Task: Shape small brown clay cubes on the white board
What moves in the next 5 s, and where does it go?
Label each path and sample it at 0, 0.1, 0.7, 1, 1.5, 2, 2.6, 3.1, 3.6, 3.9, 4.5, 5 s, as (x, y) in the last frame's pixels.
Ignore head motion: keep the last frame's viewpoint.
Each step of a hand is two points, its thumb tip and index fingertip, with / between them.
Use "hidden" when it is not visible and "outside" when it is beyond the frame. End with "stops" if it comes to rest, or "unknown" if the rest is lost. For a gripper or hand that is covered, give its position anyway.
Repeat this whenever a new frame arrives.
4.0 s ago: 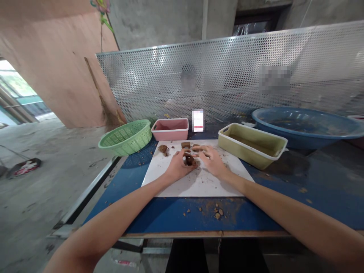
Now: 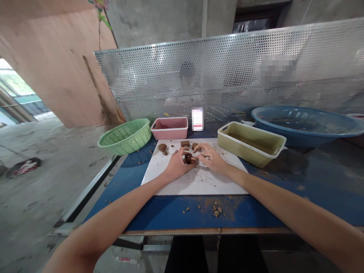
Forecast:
right hand: (198, 153)/(196, 162) (197, 154)/(196, 163) (192, 153)/(194, 160) (193, 151)/(193, 157) (193, 152)/(192, 157) (193, 153)/(192, 160) (194, 150)/(194, 157) (192, 151)/(193, 157) (196, 154)/(195, 156) (196, 154)/(196, 156) (195, 155)/(191, 155) (191, 161)/(185, 158)

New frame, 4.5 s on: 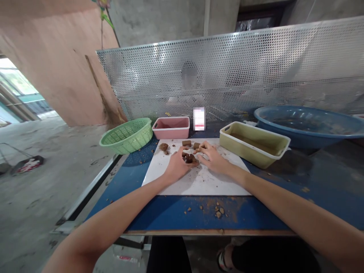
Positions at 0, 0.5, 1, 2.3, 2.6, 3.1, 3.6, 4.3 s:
left hand: (198, 163)/(190, 151) (193, 164)/(189, 149) (195, 164)/(189, 150) (191, 160)/(188, 146) stops
right hand: (197, 155)/(193, 154) (193, 161)/(187, 158) (194, 159)/(187, 156) (193, 159)/(185, 156) (193, 158)/(187, 158) (193, 157)/(188, 157) (194, 149)/(194, 153) (189, 154)/(191, 154)

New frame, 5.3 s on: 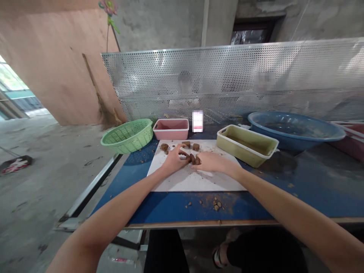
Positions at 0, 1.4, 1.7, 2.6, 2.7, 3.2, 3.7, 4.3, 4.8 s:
right hand: (192, 167)/(201, 167) (189, 152)/(191, 153) (191, 151)/(190, 150) (193, 153)/(188, 151) (193, 153)/(188, 152) (192, 153)/(190, 156) (214, 133)/(216, 126) (220, 136)/(232, 144) (196, 161)/(192, 160)

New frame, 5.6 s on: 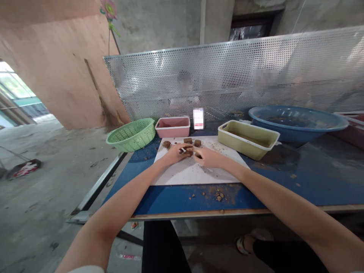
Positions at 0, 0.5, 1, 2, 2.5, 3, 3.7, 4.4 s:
right hand: (193, 157)/(194, 159) (196, 152)/(198, 157) (196, 151)/(196, 154) (198, 147)/(193, 141) (196, 148)/(190, 144) (196, 149)/(191, 148) (196, 150)/(190, 146) (197, 151)/(194, 153)

